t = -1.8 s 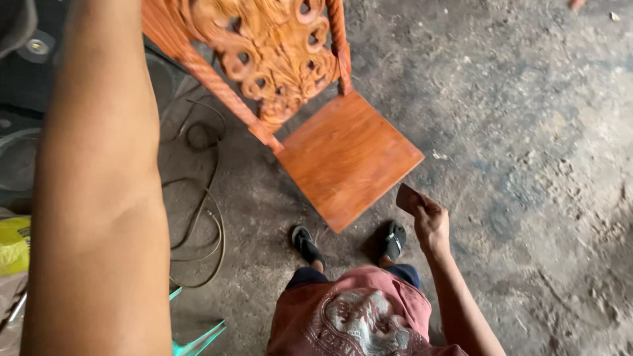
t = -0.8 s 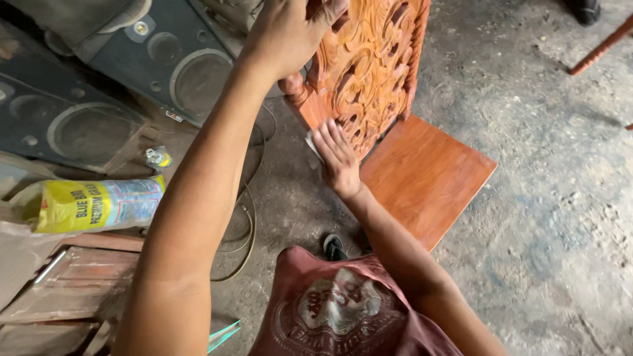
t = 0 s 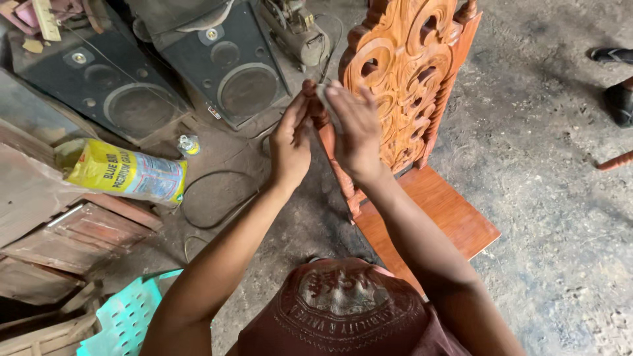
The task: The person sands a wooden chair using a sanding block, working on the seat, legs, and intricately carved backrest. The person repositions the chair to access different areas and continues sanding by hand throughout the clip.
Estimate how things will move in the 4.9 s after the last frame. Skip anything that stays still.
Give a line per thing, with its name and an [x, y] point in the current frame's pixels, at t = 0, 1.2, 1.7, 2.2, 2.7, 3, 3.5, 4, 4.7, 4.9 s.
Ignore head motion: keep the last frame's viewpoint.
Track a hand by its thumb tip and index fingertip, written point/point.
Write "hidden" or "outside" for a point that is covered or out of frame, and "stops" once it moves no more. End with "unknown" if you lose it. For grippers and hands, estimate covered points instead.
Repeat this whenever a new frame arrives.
piece of sandpaper: [326, 96] [418, 75] [413, 31] outside [411, 36] outside [402, 51] [434, 74] [364, 86] [454, 50]
left hand: [307, 119]/[305, 91] [383, 6]/outside [389, 5]/outside outside outside outside [383, 7]/outside [383, 20]/outside outside outside
right hand: [335, 123]/[333, 101] [412, 79]/[408, 61] [400, 53]/[398, 32] [414, 24]/outside [417, 44]/[415, 21] [423, 19]/outside [413, 65]/[413, 52] [436, 69]/[427, 60] [391, 78]/[385, 70] [487, 45]/[471, 47]

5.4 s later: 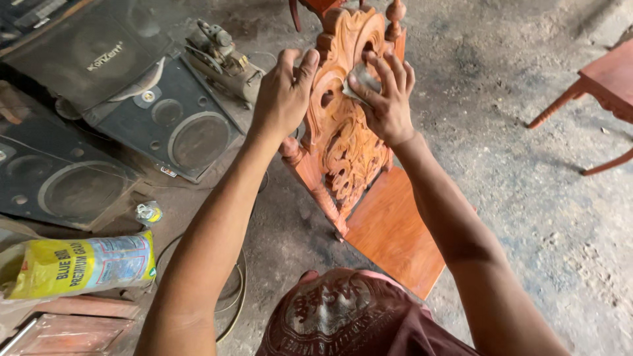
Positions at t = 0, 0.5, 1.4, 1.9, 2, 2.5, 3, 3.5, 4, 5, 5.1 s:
piece of sandpaper: [360, 84] [385, 112] [371, 62] [353, 88] [338, 127] [368, 113] [391, 78] [387, 60] [396, 58] [383, 31] [363, 57]
left hand: [314, 56]/[303, 59] [324, 57]/[302, 50] [326, 67]/[300, 59] [340, 78]/[309, 44] [342, 81]/[307, 37] [337, 55]/[303, 28] [337, 62]/[299, 30] [339, 65]/[300, 35] [337, 75]/[298, 44] [329, 59]/[296, 47] [326, 56]/[293, 44]
right hand: [357, 94]/[348, 80] [371, 117]/[363, 105] [365, 86]/[367, 74] [355, 98]/[357, 85] [355, 120]/[351, 112] [375, 111]/[367, 105] [393, 86]/[385, 79] [397, 64]/[393, 58] [398, 43]/[393, 36] [380, 53]/[392, 34] [360, 82]/[369, 60]

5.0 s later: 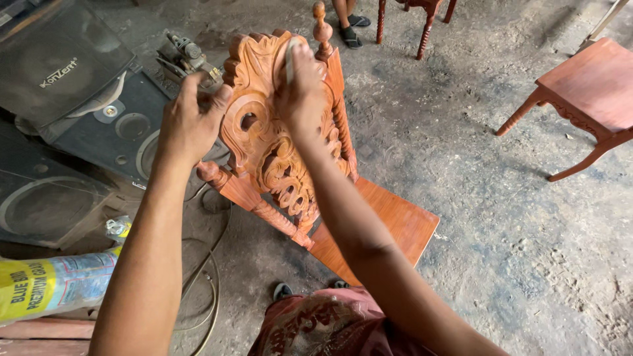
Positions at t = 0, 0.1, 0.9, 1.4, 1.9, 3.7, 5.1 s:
piece of sandpaper: [293, 57] [277, 82] [255, 116] [252, 166] [255, 175] [235, 180] [398, 257]
left hand: [230, 88]/[206, 74] [226, 85]/[203, 71] [214, 79]/[196, 68] [219, 73]/[192, 48] [203, 140]/[193, 126] [174, 110]/[160, 101] [350, 220]/[334, 204]
right hand: [293, 79]/[303, 60] [277, 106]/[283, 85] [274, 143]/[265, 127] [259, 173]/[251, 158] [264, 182]/[247, 166] [234, 202]/[235, 186] [388, 261]/[398, 247]

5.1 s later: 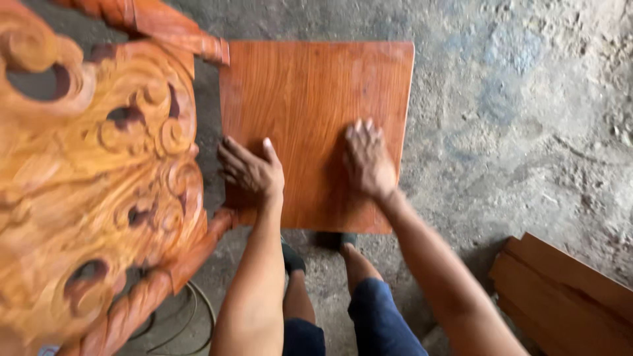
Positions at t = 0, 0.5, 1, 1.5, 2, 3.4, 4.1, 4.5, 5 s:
piece of sandpaper: [358, 136] [343, 130] [352, 81] [347, 60] hidden hidden hidden hidden hidden
left hand: [263, 133]/[224, 130] [267, 134]/[228, 132] [270, 138]/[229, 136] [276, 139]/[235, 135] [278, 142]/[237, 138] [278, 142]/[237, 142] [275, 149]/[235, 150] [273, 146]/[232, 146] [293, 188]/[271, 208]
right hand: [348, 150]/[351, 122] [348, 144]/[334, 126] [343, 117]/[337, 90] [339, 94]/[338, 65] [344, 82]/[341, 53] [386, 63]/[389, 39] [355, 115]/[352, 83] [317, 91]/[303, 64] [283, 51]/[263, 27]

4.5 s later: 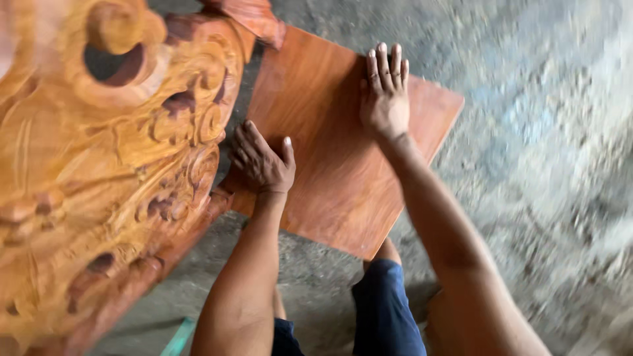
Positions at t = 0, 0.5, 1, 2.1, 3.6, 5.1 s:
left hand: [289, 136]/[247, 119] [294, 185]/[264, 195] [308, 196]/[299, 191] [332, 174]/[336, 178] [329, 165]/[320, 181] [340, 169]/[335, 178]
right hand: [353, 101]/[353, 70] [342, 50]/[337, 19] [325, 153]/[308, 140] [342, 57]/[316, 47] [293, 123]/[267, 125] outside

